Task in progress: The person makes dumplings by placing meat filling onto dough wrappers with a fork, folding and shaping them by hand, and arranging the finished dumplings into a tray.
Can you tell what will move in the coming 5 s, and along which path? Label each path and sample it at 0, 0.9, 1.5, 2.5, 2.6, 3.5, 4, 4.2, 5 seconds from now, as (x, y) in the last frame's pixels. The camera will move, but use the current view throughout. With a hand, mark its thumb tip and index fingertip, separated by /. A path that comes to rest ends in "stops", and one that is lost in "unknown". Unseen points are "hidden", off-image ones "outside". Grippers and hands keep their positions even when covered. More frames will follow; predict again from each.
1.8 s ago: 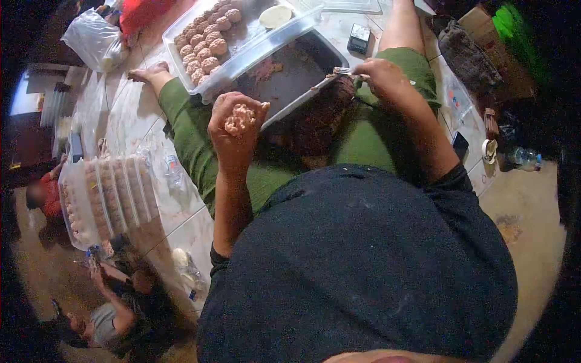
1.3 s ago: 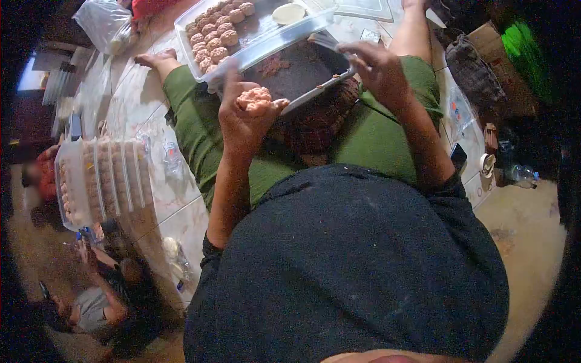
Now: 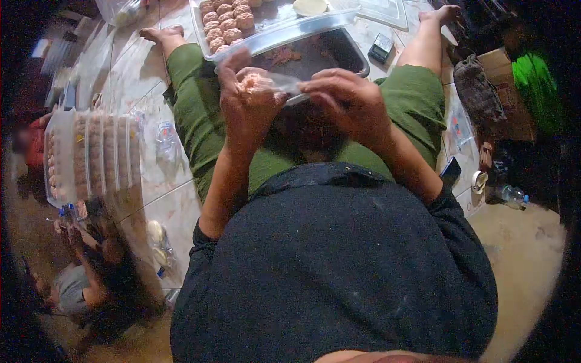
metal fork: (289, 87) (286, 71) (284, 88) (289, 71) (274, 88) (318, 70) hidden hidden hidden
pink meat dumpling: (253, 85) (263, 91) (266, 92) (266, 91) (262, 94) (244, 86) (251, 60) (277, 5) outside
left hand: (284, 87)/(247, 57) (290, 93)/(276, 82) (287, 92)/(274, 67) (286, 92)/(267, 60) (284, 93)/(275, 78) (271, 93)/(252, 69) (258, 98)/(239, 61) (247, 92)/(246, 80) (249, 86)/(255, 65)
right hand: (317, 95)/(309, 85) (320, 89)/(304, 78) (319, 99)/(305, 88) (315, 89)/(307, 78) (304, 95)/(294, 87) (320, 72)/(308, 55) (253, 71)/(240, 31) (277, 12)/outside outside

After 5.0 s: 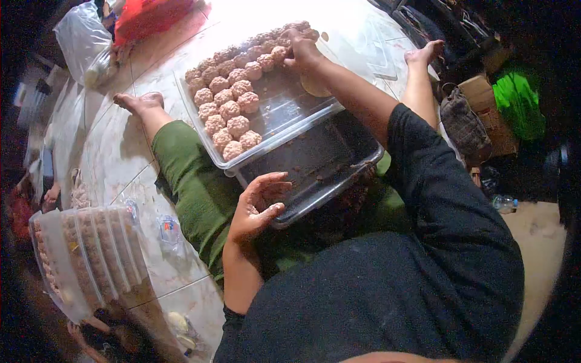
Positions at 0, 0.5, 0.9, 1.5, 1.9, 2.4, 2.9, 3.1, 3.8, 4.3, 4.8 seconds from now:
metal fork: hidden hidden hidden hidden hidden hidden hidden hidden (335, 158) (358, 228) (402, 173)
pink meat dumpling: (292, 52) (293, 52) (298, 41) hidden hidden hidden hidden hidden hidden hidden hidden
pink meat dumpling: hidden hidden hidden hidden (280, 56) (291, 85) (254, 204) (255, 204) (278, 220) (329, 220) (318, 206)
left hand: (284, 206)/(282, 175) (284, 205)/(280, 174) (283, 212)/(281, 198) (285, 208)/(282, 178) (285, 206)/(282, 176) (294, 202)/(269, 156) (285, 206)/(241, 165) (286, 207)/(229, 168) (305, 213)/(292, 197) (336, 213)/(329, 211) (344, 209)/(330, 195)
right hand: (277, 52)/(279, 41) (279, 43)/(280, 42) (300, 58)/(300, 35) (276, 61)/(278, 38) (272, 65)/(276, 46) (300, 96)/(283, 55) (323, 161)/(308, 154) (309, 171)/(306, 167) (360, 168)/(346, 156) (384, 226)/(373, 224) (418, 189)/(419, 172)

